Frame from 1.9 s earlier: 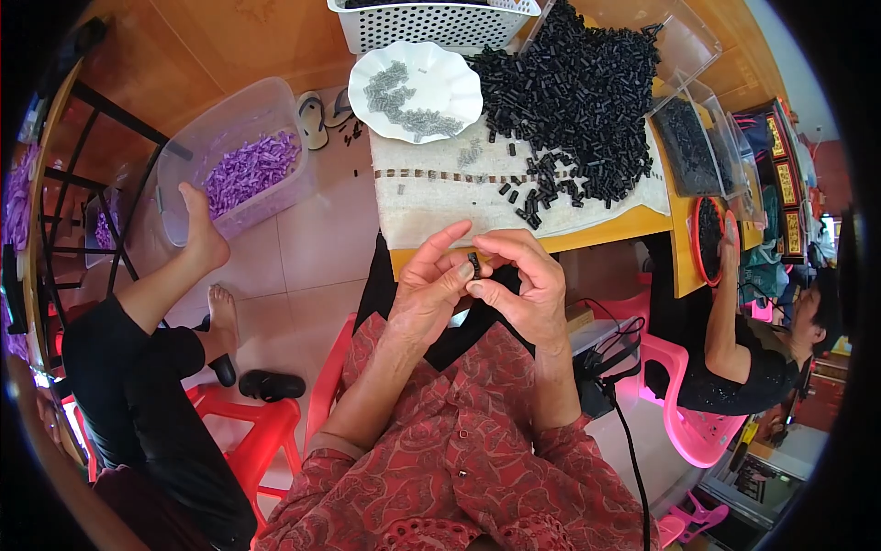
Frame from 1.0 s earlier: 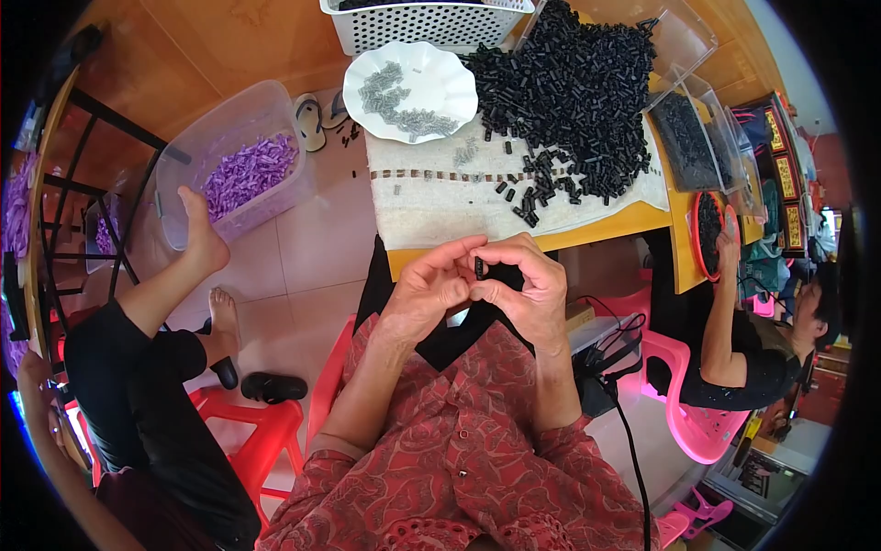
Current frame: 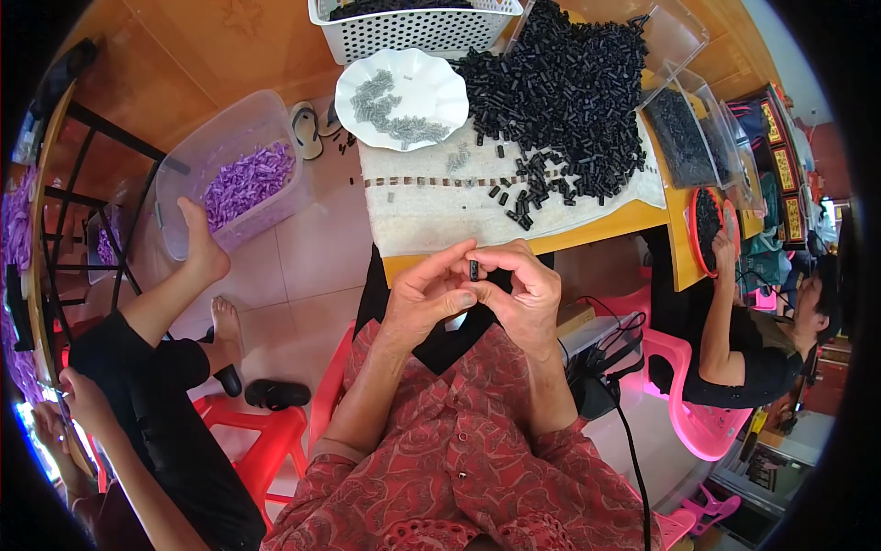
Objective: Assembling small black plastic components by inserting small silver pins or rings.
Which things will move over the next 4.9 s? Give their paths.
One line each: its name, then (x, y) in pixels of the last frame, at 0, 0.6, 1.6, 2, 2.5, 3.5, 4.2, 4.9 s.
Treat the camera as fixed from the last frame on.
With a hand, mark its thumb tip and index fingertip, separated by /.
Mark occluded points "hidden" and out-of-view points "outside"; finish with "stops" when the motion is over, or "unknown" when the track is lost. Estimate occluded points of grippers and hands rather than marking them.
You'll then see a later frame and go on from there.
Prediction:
black plastic barrel piece: (474, 270) (457, 246) hidden hidden hidden hidden hidden hidden
black plastic barrel piece: hidden hidden hidden hidden (489, 204) (476, 239) (462, 236) (460, 233)
left hand: (472, 295)/(471, 243) (450, 248)/(453, 227) (436, 142)/(441, 136) (458, 222)/(461, 214) (461, 229)/(467, 219) (470, 247)/(473, 221) (451, 239)/(458, 222) (453, 241)/(457, 225)
right hand: (466, 287)/(479, 258) (472, 269)/(479, 236) (522, 230)/(526, 220) (513, 194)/(515, 186) (491, 220)/(498, 200) (486, 254)/(491, 225) (480, 251)/(481, 234) (481, 201)/(483, 194)

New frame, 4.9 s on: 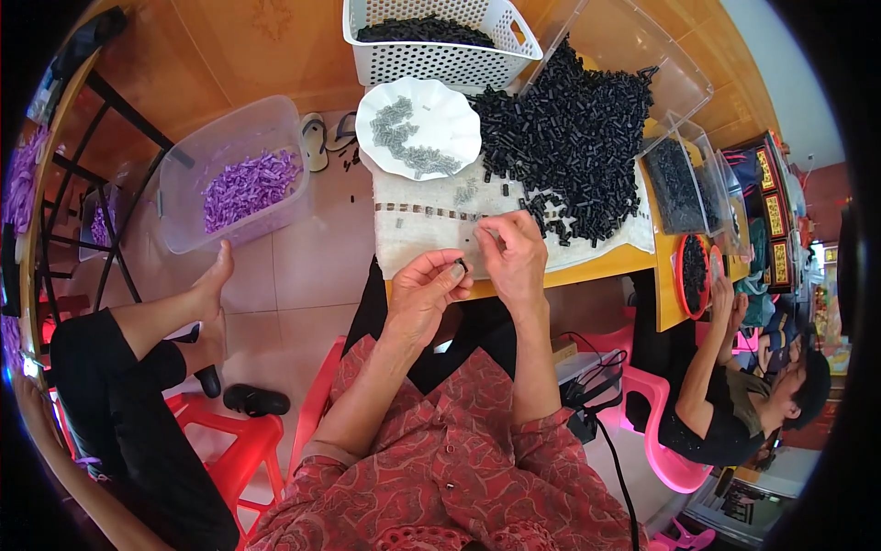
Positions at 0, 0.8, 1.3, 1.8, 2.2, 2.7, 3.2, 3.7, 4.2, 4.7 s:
small silver spring: hidden hidden (465, 215) (457, 269) (458, 268) hidden hidden hidden hidden hidden
small black plastic plunger: hidden hidden hidden hidden hidden hidden hidden hidden (486, 266) (467, 275)
left hand: (453, 269)/(459, 255) (455, 270)/(461, 255) (446, 266)/(452, 251) (437, 262)/(443, 245) (440, 265)/(447, 248) (444, 268)/(451, 254) (448, 267)/(456, 255) (452, 272)/(460, 256) (447, 269)/(453, 251) (445, 270)/(451, 253)
right hand: (483, 234)/(486, 228) (478, 221)/(484, 219) (472, 225)/(476, 222) (467, 276)/(473, 273) (467, 276)/(473, 275) (465, 275)/(473, 275) (522, 233)/(524, 231) (513, 227)/(515, 221) (487, 275)/(493, 266) (469, 285)/(476, 279)

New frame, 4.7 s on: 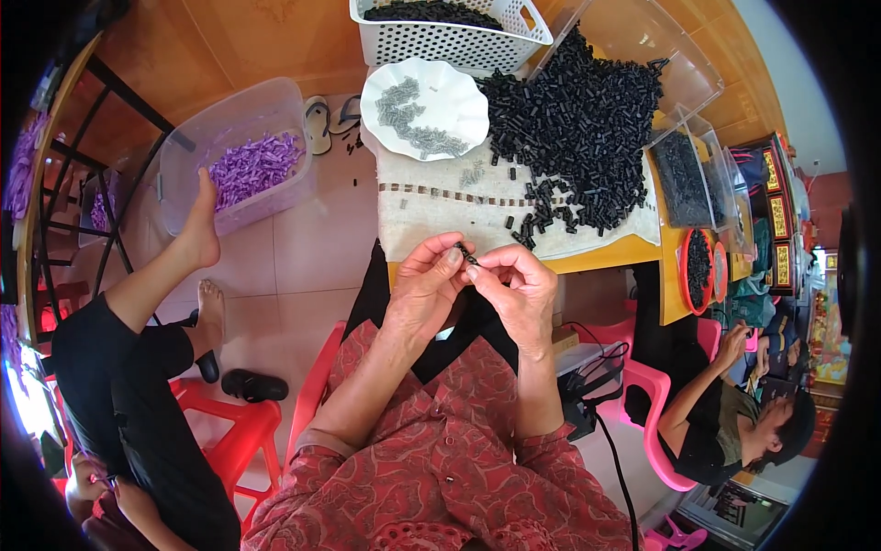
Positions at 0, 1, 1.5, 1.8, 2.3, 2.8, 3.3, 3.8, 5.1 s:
black plastic barrel piece: (461, 249) (464, 256) (468, 263) (470, 267) (477, 270) (478, 268) hidden hidden hidden
left hand: (450, 253)/(456, 236) (454, 260)/(459, 242) (457, 263)/(464, 240) (460, 264)/(470, 236) (471, 291)/(477, 246) (473, 287)/(479, 246) (449, 197)/(453, 183) (449, 52)/(449, 52) (457, 320)/(464, 309)
right hand: (474, 269)/(482, 263) (470, 270)/(480, 267) (468, 278)/(484, 255) (468, 283)/(475, 252) (473, 282)/(483, 262) (477, 279)/(487, 260) (502, 266)/(510, 243) (514, 269)/(516, 258) (534, 219)/(540, 213)

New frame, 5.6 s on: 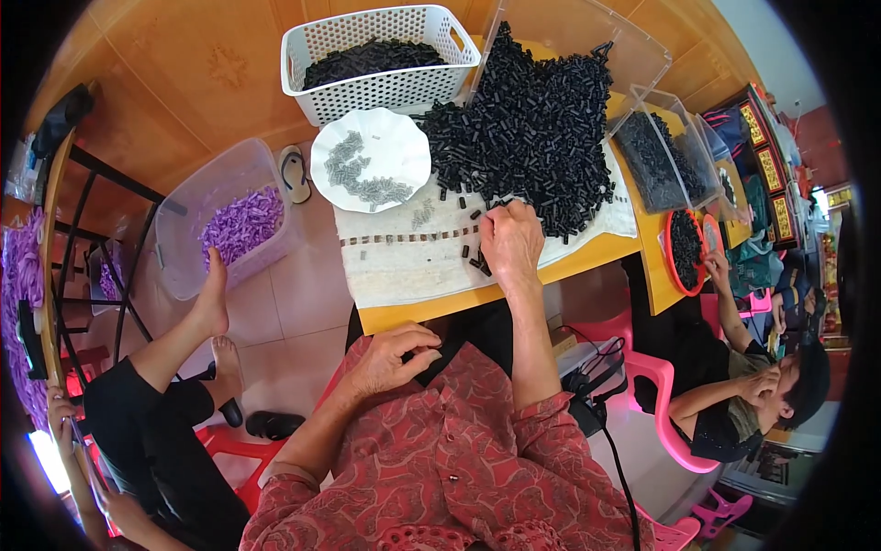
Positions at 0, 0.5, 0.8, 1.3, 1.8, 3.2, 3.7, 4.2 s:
left hand: (435, 356)/(437, 342) (434, 361)/(437, 350) (441, 322)/(442, 313) (471, 258)/(464, 250) (464, 268)/(463, 260) (379, 257)/(383, 238) (382, 257)/(386, 238) (387, 257)/(391, 239)
right hand: (487, 222)/(494, 219) (504, 257)/(503, 253) (499, 271)/(501, 260) (494, 280)/(495, 267) (493, 280)/(494, 269) (454, 266)/(453, 261) (431, 233)/(436, 231) (436, 230)/(439, 228)

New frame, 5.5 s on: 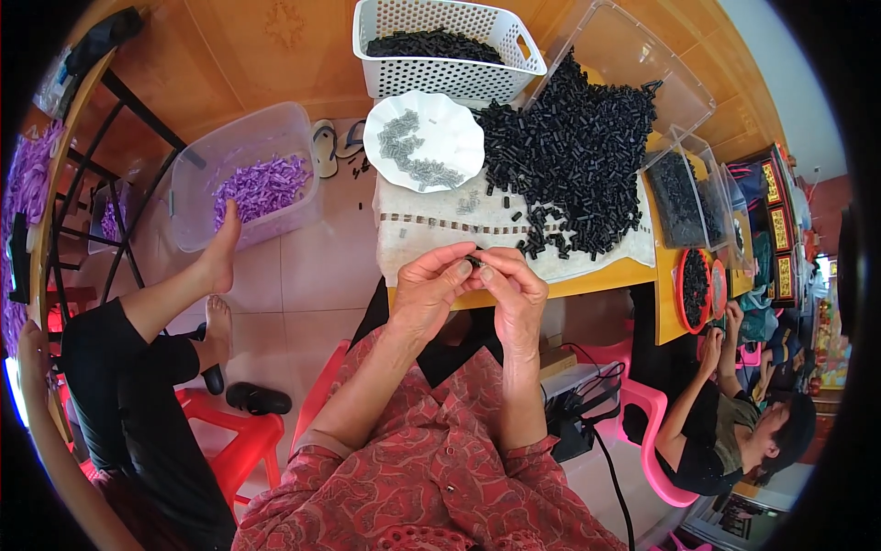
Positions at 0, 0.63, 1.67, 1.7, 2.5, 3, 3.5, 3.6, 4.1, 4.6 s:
black plastic barrel piece: (472, 260) (454, 253) (457, 253) (457, 253) (467, 261) (468, 261) (471, 263) (471, 263) (470, 267) (476, 273)
small black plastic plunger: hidden (503, 265) hidden hidden (481, 270) (478, 269) (477, 269) (478, 269) hidden hidden
left hand: (461, 266)/(469, 245) (444, 254)/(453, 236) (445, 258)/(454, 238) (445, 258)/(453, 238) (455, 264)/(464, 245) (458, 267)/(466, 247) (460, 268)/(466, 248) (461, 269)/(468, 249) (462, 269)/(468, 251) (465, 273)/(477, 254)
right hand: (484, 273)/(483, 257) (507, 272)/(511, 262) (496, 259)/(495, 250) (496, 262)/(495, 252) (485, 283)/(488, 271) (481, 281)/(487, 271) (479, 281)/(486, 274) (479, 282)/(485, 275) (475, 283)/(486, 275) (474, 288)/(491, 257)

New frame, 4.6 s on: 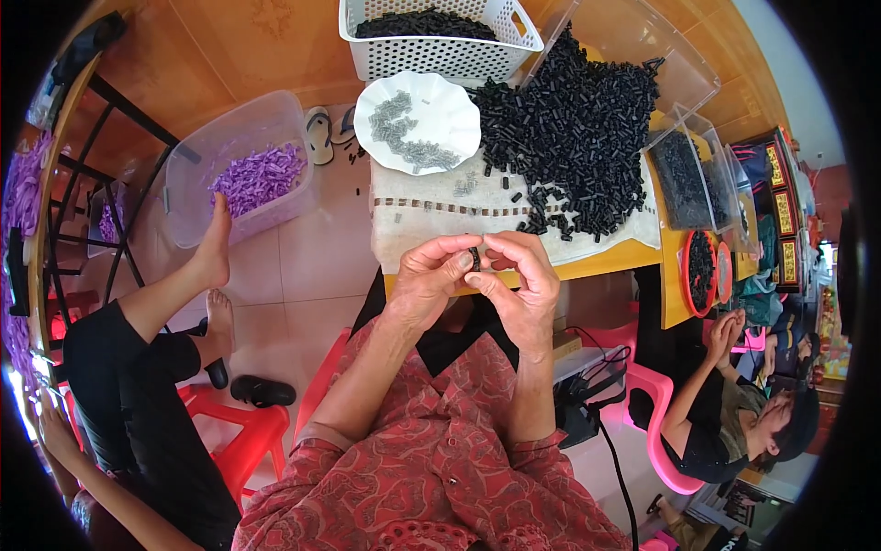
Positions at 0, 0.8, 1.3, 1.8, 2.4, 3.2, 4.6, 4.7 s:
black plastic barrel piece: (475, 258) (484, 262) (486, 268) (464, 242) hidden hidden hidden hidden
left hand: (464, 257)/(476, 238) (479, 289)/(487, 240) (481, 290)/(485, 247) (459, 249)/(465, 225) (458, 21)/(447, 24) (438, 233)/(444, 225) (458, 246)/(462, 229) (453, 245)/(456, 226)
right hand: (474, 273)/(490, 241) (476, 282)/(492, 251) (477, 281)/(495, 258) (479, 270)/(489, 235) (497, 267)/(502, 248) (503, 224)/(503, 216) (474, 252)/(475, 235) (471, 249)/(471, 235)

